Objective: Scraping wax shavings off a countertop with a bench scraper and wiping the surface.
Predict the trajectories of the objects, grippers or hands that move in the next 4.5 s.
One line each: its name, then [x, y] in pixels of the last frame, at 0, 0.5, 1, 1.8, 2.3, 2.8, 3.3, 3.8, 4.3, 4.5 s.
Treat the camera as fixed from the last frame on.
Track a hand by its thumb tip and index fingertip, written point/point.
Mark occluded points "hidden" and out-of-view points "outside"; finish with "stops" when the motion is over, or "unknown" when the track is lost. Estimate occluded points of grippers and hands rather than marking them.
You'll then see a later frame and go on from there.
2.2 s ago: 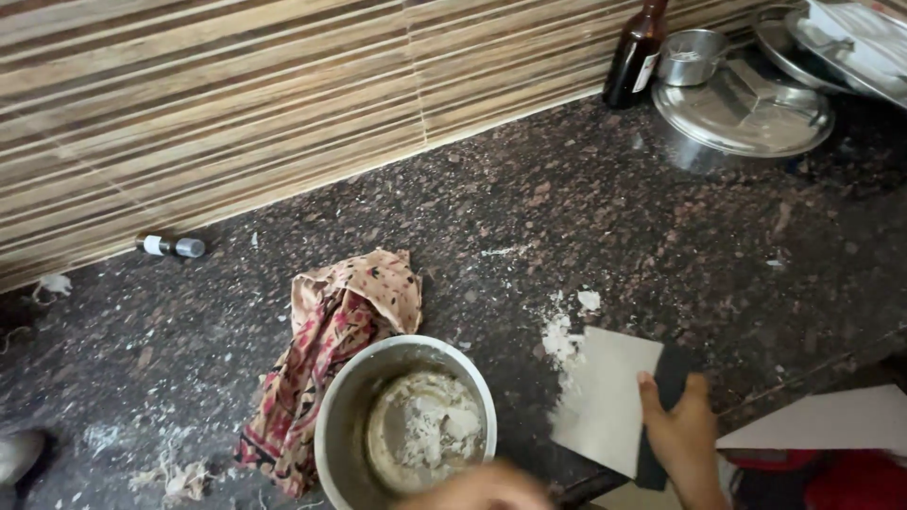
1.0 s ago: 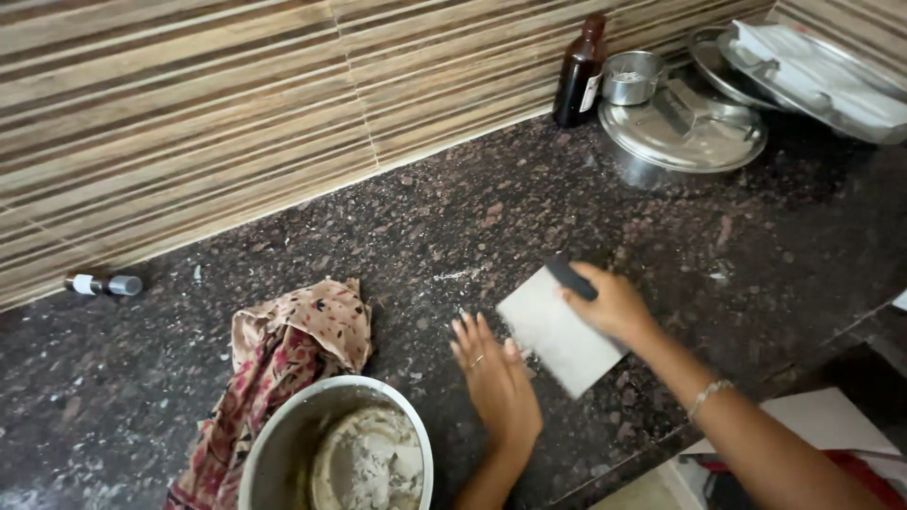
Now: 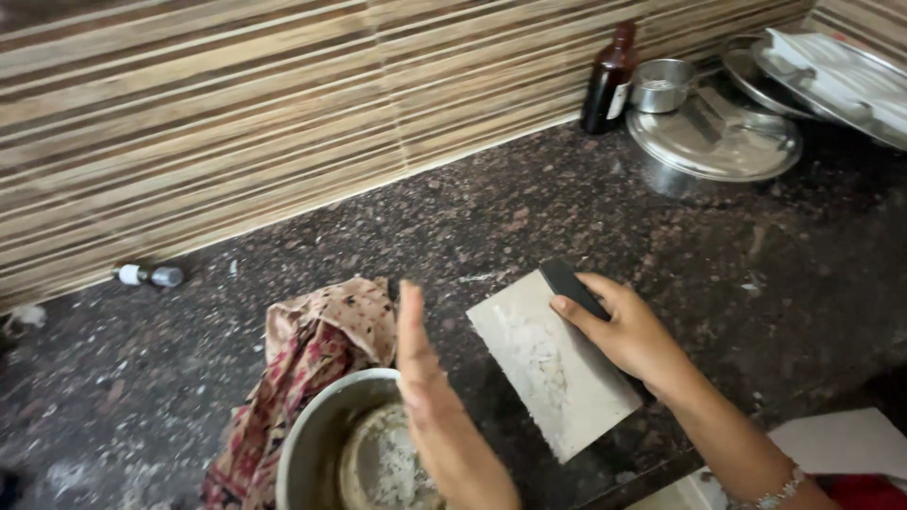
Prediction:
steel bench scraper with dark handle: [554, 358] [189, 475] [196, 487] [241, 453] [612, 336] [546, 395] [562, 325] [516, 276] [554, 307] [530, 326]
pile of white wax shavings: [539, 361] [334, 419] outside hidden hidden hidden hidden hidden hidden hidden
left hand: [395, 383]/[408, 296] [239, 377]/[282, 332] [184, 391]/[265, 388] [310, 449]/[314, 418] [332, 477]/[330, 463] [368, 462]/[347, 462] [359, 462]/[357, 453] [372, 475]/[359, 480] [383, 470]/[376, 469] [394, 467]/[383, 475]
right hand: [556, 302]/[557, 289] [381, 351]/[400, 311] [366, 437]/[385, 401] [424, 399]/[451, 361] [665, 290]/[690, 285] [581, 353]/[606, 342] [584, 287]/[607, 273] [531, 248]/[551, 233] [568, 270]/[585, 255] [500, 272]/[505, 258]

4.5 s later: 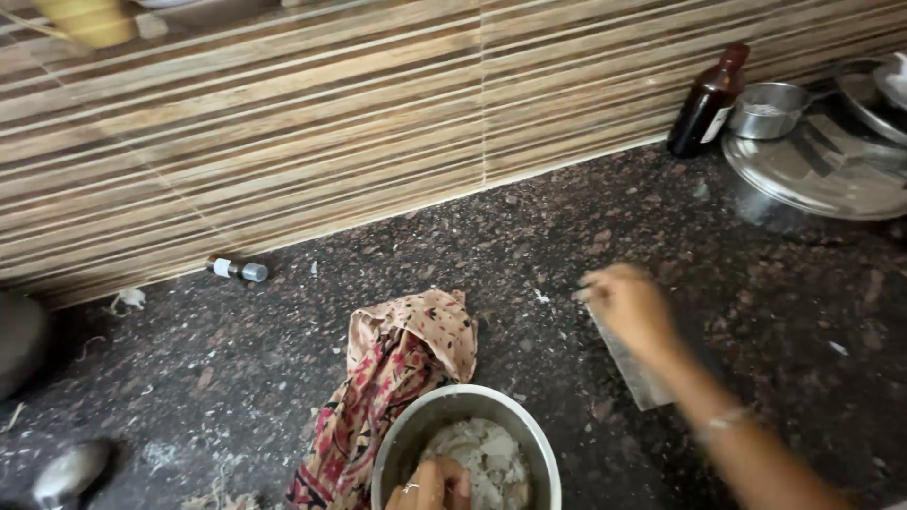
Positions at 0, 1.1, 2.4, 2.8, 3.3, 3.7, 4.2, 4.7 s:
pink floral cloth: [387, 371] [387, 371] [387, 371] [387, 380] [506, 305] [678, 222] [763, 211] [724, 143]
left hand: [462, 472]/[451, 477] [514, 449]/[519, 426] outside/[48, 483] [376, 401]/[349, 357] [503, 271]/[492, 238] [386, 249]/[408, 183] [490, 208]/[499, 174] [652, 238]/[606, 111]
right hand: [589, 295]/[596, 281] [654, 384]/[641, 373] [630, 416]/[618, 398] [619, 408]/[614, 383] [565, 254]/[557, 207] [747, 132]/[730, 92] [843, 85]/[808, 45] [898, 85]/[870, 68]

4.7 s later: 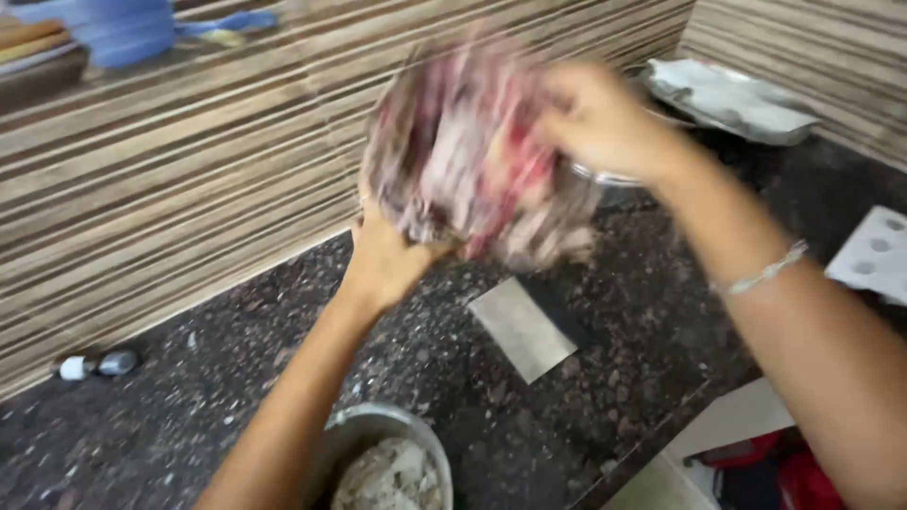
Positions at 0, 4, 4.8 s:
pink floral cloth: [475, 156] [478, 187] [510, 228]
right hand: [541, 99]/[522, 91] [445, 201]/[447, 182] [496, 255]/[494, 230]

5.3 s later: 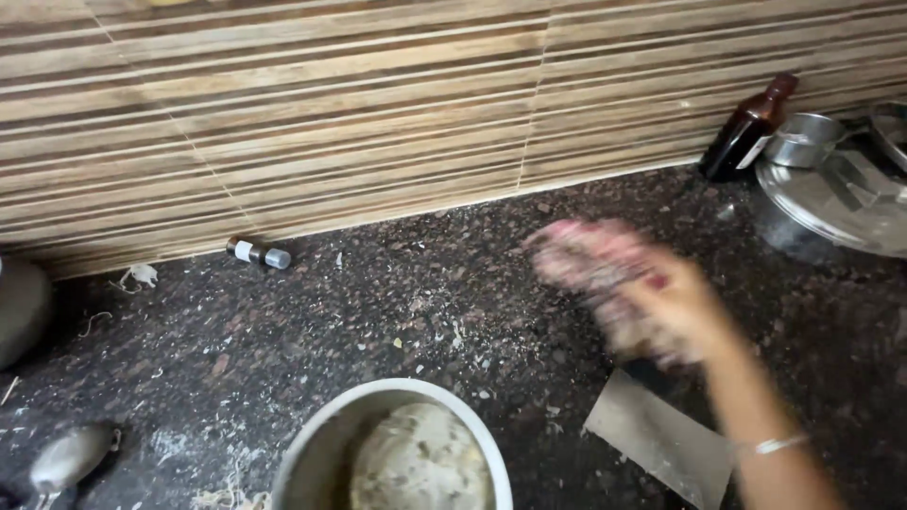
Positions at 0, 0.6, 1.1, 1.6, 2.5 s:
steel bench scraper with dark handle: [663, 439] [663, 439] [663, 439] [663, 439] outside
open steel pot with wax: [453, 396] [394, 316] [587, 225] [603, 207] [603, 207]
pink floral cloth: [609, 283] [573, 349] [724, 404] [595, 381] outside
right hand: [629, 291]/[637, 255] [598, 367]/[598, 330] [752, 398]/[728, 367] [618, 380]/[603, 360] outside

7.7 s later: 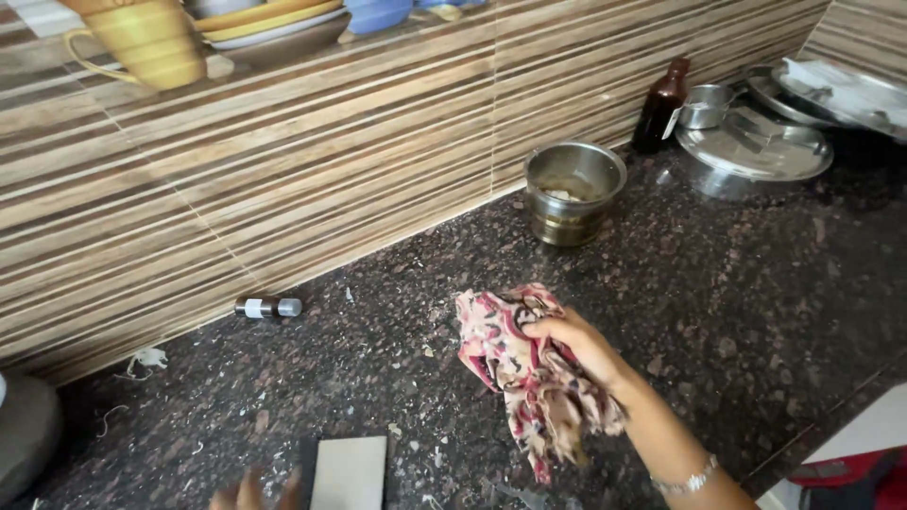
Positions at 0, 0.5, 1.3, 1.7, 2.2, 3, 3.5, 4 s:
steel bench scraper with dark handle: [344, 475] [344, 475] hidden hidden hidden [334, 475] [718, 239] [630, 291]
pink floral cloth: [531, 366] [521, 362] [553, 317] [588, 268] [847, 197] [833, 193] [824, 190] [824, 190]
left hand: [312, 463]/[258, 430] [458, 355]/[439, 291] [443, 305]/[500, 279] [524, 245]/[549, 230] unknown
right hand: [527, 332]/[509, 323] [515, 323]/[525, 298] [532, 294]/[526, 268] [617, 243]/[614, 200] [839, 199]/[864, 148] [503, 448]/[451, 366] [726, 240]/[734, 203] [651, 269]/[651, 238]

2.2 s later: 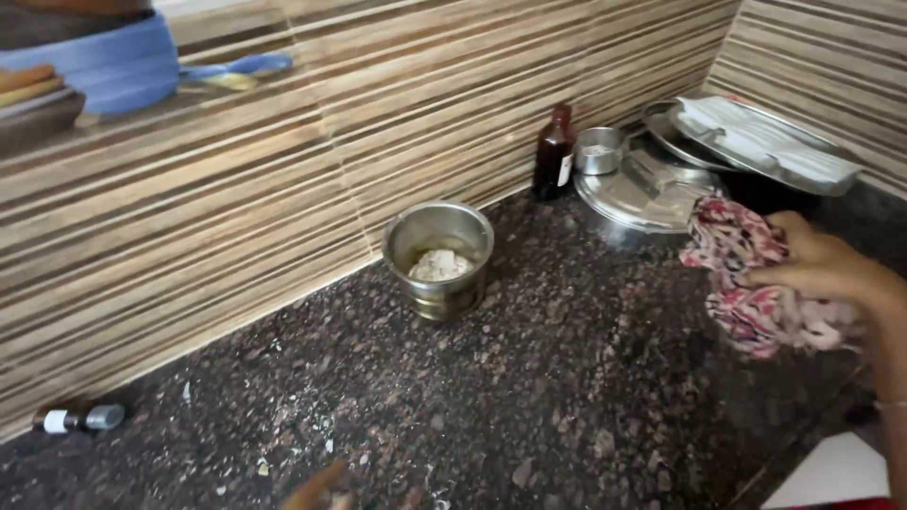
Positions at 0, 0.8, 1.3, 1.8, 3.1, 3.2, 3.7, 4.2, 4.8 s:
steel bench scraper with dark handle: hidden outside [609, 346] [535, 385] [425, 341] [454, 273] [417, 374] [435, 450] [541, 435]
open steel pot with wax: [439, 258] [439, 258] [439, 258] [439, 258] [262, 354] [232, 380] [300, 240] [451, 257] [424, 283]
pink floral cloth: [758, 280] [743, 276] [733, 273] stops
right hand: [751, 281]/[775, 222] outside [623, 340]/[632, 294] [556, 361]/[559, 319] [433, 313]/[425, 273] [463, 265]/[461, 233] [423, 344]/[423, 317] [445, 431]/[457, 386] [548, 429]/[569, 384]

